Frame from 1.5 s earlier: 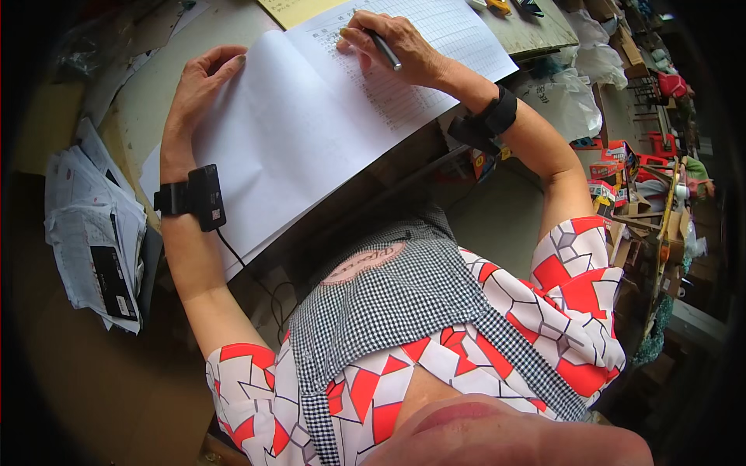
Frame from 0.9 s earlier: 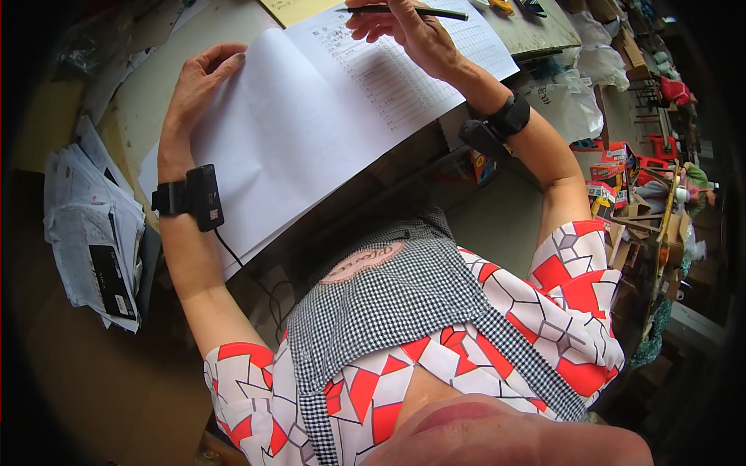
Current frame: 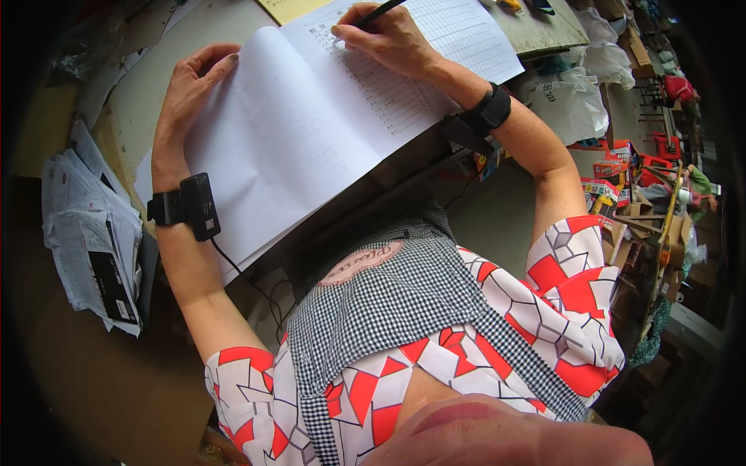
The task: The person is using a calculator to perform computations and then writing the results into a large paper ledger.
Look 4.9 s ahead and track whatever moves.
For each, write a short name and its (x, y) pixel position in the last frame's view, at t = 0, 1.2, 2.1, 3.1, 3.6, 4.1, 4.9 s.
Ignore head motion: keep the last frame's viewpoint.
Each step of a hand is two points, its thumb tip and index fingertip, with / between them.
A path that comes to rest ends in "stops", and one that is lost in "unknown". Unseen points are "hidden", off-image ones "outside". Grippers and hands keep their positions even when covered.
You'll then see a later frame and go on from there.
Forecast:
black pen: (373, 15) (378, 14) (378, 14) (405, 3) stops
left hand: (233, 62)/(235, 52) (233, 62)/(236, 51) (234, 60)/(236, 51) (252, 53)/(252, 45) stops
right hand: (337, 32)/(336, 35) (346, 25)/(349, 29) (349, 23)/(351, 28) (368, 9)/(366, 20) stops

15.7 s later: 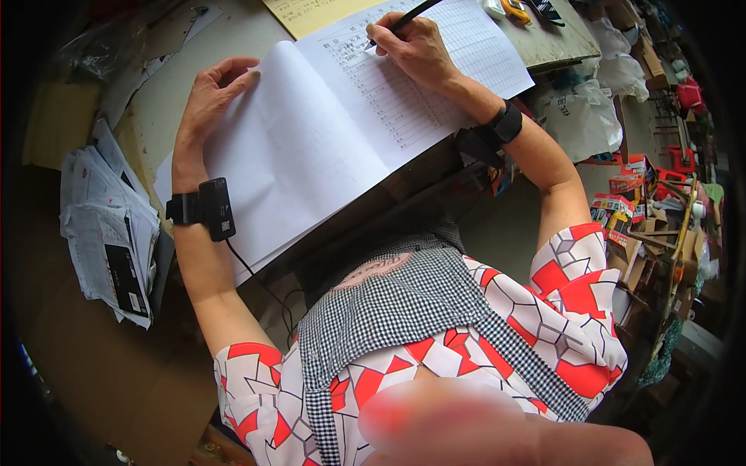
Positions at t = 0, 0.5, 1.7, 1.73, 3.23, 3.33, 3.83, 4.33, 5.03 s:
black pen: (404, 20) (402, 21) (409, 19) (410, 19) (419, 19) (420, 19) (418, 20) stops
right hand: (369, 32)/(369, 37) (371, 32)/(371, 38) (378, 30)/(376, 36) (376, 30)/(375, 36) (385, 25)/(382, 33) (385, 25)/(382, 33) (387, 23)/(380, 30) (380, 25)/(376, 35) (378, 28)/(377, 37)

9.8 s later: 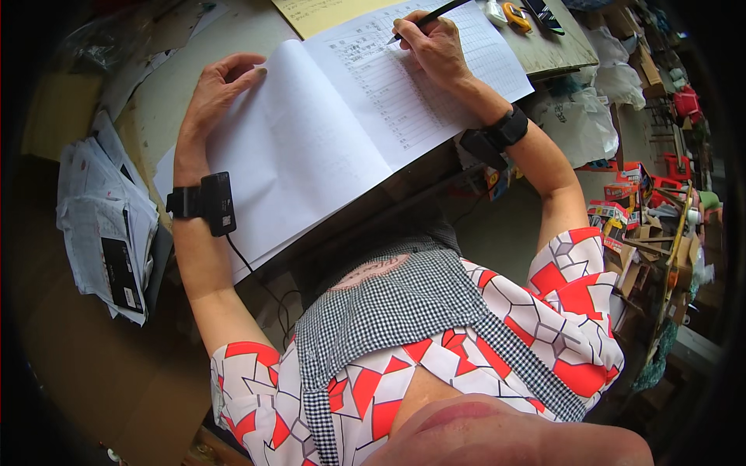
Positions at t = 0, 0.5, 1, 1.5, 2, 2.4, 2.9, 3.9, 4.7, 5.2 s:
black pen: (428, 19) (419, 21) (419, 23) (416, 27) (406, 31) (401, 29) (406, 24) (404, 29) (379, 32) (384, 36)
left hand: (261, 73)/(262, 63) (261, 74)/(261, 64) (261, 73)/(261, 63) (268, 71)/(268, 61) (274, 71)/(273, 63) (272, 70)/(271, 63) (271, 61)/(269, 59) (269, 62)/(265, 70) (279, 58)/(278, 60) (282, 55)/(283, 55)
right hand: (397, 25)/(394, 35) (391, 27)/(392, 38) (393, 29)/(394, 38) (384, 35)/(382, 51) (376, 38)/(377, 51) (372, 37)/(371, 50) (376, 30)/(375, 42) (380, 33)/(376, 47) (345, 46)/(343, 55) (347, 49)/(347, 55)

